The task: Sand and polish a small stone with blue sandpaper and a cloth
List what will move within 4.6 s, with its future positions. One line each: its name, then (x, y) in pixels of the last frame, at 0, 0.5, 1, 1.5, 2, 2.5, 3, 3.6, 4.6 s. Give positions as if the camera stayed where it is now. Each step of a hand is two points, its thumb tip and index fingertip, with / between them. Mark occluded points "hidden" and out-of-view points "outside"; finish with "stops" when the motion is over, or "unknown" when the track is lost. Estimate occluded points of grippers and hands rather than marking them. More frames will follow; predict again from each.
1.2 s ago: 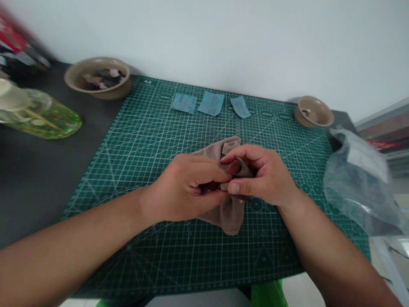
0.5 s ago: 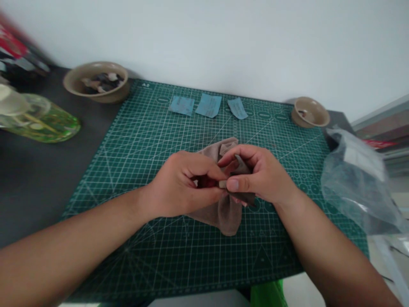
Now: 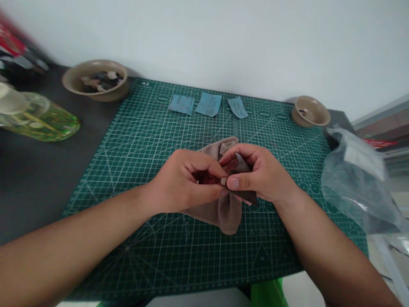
small beige stone: (224, 181) (223, 184) (223, 185) (222, 185) (222, 185) (221, 185) (221, 184) (222, 189) (224, 192)
right hand: (220, 184)/(220, 167) (218, 184)/(220, 170) (220, 188)/(220, 170) (219, 188)/(220, 170) (217, 188)/(219, 171) (217, 190)/(220, 171) (220, 188)/(222, 172) (220, 190)/(221, 173) (229, 192)/(226, 171)

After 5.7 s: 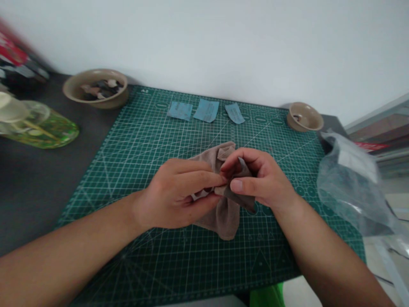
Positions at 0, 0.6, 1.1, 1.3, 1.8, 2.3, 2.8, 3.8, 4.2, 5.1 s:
brown sandpaper piece: (242, 186) (245, 184) (243, 186) (243, 185) (243, 186) (242, 186) (230, 176) (232, 178) (233, 178) (235, 180)
left hand: (221, 191)/(227, 189) (219, 190)/(227, 188) (221, 189)/(228, 186) (221, 190)/(227, 185) (222, 190)/(227, 187) (221, 191)/(227, 187) (215, 184)/(208, 193) (216, 185)/(210, 196) (217, 184)/(212, 195) (222, 187)/(214, 197)
right hand: (227, 189)/(224, 171) (232, 186)/(228, 169) (230, 189)/(226, 171) (229, 189)/(225, 171) (228, 189)/(224, 171) (227, 189)/(223, 172) (211, 188)/(213, 174) (211, 191)/(218, 176) stops

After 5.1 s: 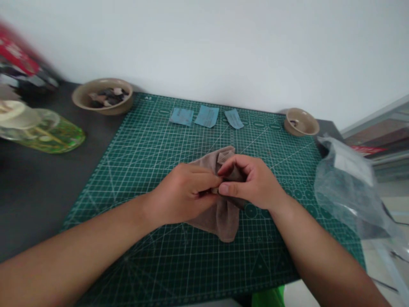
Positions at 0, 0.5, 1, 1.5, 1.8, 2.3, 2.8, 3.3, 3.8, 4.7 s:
small beige stone: (215, 190) (218, 187) (220, 184) (220, 184) (221, 186) (221, 190) (222, 191) (222, 193) (221, 196) (221, 202)
brown sandpaper piece: (235, 183) (236, 183) (240, 181) (243, 183) (235, 184) (243, 189) (245, 190) (236, 187) (240, 193) (246, 196)
left hand: (221, 190)/(214, 200) (222, 188)/(217, 197) (223, 186)/(226, 184) (225, 188)/(229, 180) (220, 190)/(220, 193) (222, 192)/(230, 191) (222, 194)/(229, 190) (218, 191)/(216, 198) (220, 195)/(225, 201) (218, 203)/(225, 205)
right hand: (214, 193)/(218, 177) (216, 187)/(221, 174) (221, 187)/(226, 172) (228, 186)/(230, 172) (216, 193)/(221, 174) (225, 197)/(230, 179) (230, 198)/(231, 180) (216, 195)/(218, 177) (223, 202)/(226, 187) (233, 212)/(230, 191)

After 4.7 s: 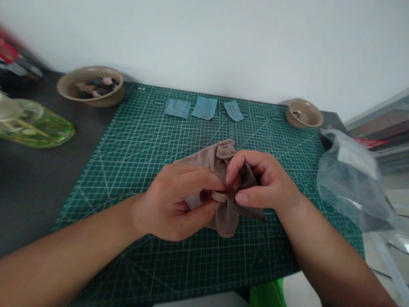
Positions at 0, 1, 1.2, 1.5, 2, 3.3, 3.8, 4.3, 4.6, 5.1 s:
brown sandpaper piece: (247, 190) (242, 189) (240, 189) (236, 186) (235, 185) (237, 185) (245, 189) (246, 188) (246, 188) (242, 189)
right hand: (232, 208)/(229, 186) (228, 206)/(227, 188) (224, 203)/(226, 188) (217, 199)/(225, 186) (218, 195)/(223, 182) (217, 195)/(219, 177) (232, 198)/(230, 175) (237, 196)/(231, 172) (238, 198)/(232, 173) (232, 201)/(228, 175)

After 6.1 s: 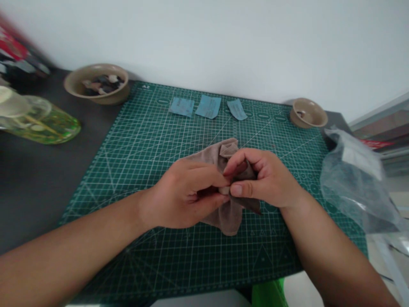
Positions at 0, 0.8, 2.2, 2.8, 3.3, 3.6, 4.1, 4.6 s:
small beige stone: (224, 190) (225, 197) (228, 181) (227, 182) (223, 165) (219, 155) (215, 160) (220, 178)
brown sandpaper piece: (246, 185) (246, 191) (272, 141) (267, 131) (263, 122) (261, 117) stops
blue sandpaper piece: (237, 109) (237, 109) (237, 109) (235, 106) (246, 125) (234, 142) (230, 157) (239, 172)
left hand: (228, 196)/(226, 196) (228, 201)/(229, 205) (231, 189)/(227, 188) (229, 190)/(226, 192) (224, 173)/(225, 173) (221, 160)/(221, 161) (224, 169)/(222, 168) (231, 190)/(233, 190)
right hand: (229, 198)/(227, 177) (233, 208)/(228, 181) (261, 129)/(266, 120) (235, 108)/(241, 98) (241, 119)/(246, 121) (228, 139)/(232, 138) (215, 159)/(224, 157) (228, 180)/(228, 175)

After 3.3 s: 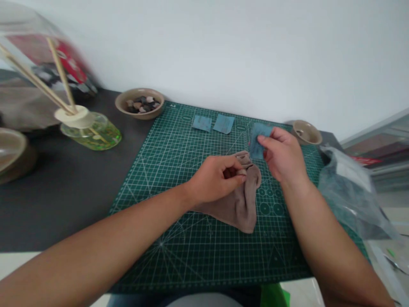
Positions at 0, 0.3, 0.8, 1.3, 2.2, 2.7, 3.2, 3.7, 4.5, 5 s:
small beige stone: (242, 172) (237, 164) (237, 168) (247, 180) (238, 181) (241, 177) (239, 177) (245, 176) stops
blue sandpaper piece: (259, 141) (250, 154) (248, 165) (260, 176) (253, 179) (255, 175) (256, 174) (264, 172) (259, 175) (259, 175)
left hand: (243, 178)/(243, 179) (239, 168)/(238, 169) (244, 175)/(242, 174) (254, 190)/(258, 189) (244, 184)/(242, 187) (248, 185)/(248, 186) (243, 181)/(242, 183) (248, 183)/(253, 179) (252, 189)/(251, 184) (252, 189)/(256, 184)
right hand: (256, 136)/(259, 138) (246, 152)/(248, 151) (240, 166)/(243, 165) (253, 181)/(251, 179) (240, 183)/(248, 178) (246, 180)/(251, 175) (244, 180)/(251, 175) (256, 174)/(259, 173) (252, 182)/(248, 178) (255, 180)/(250, 177)

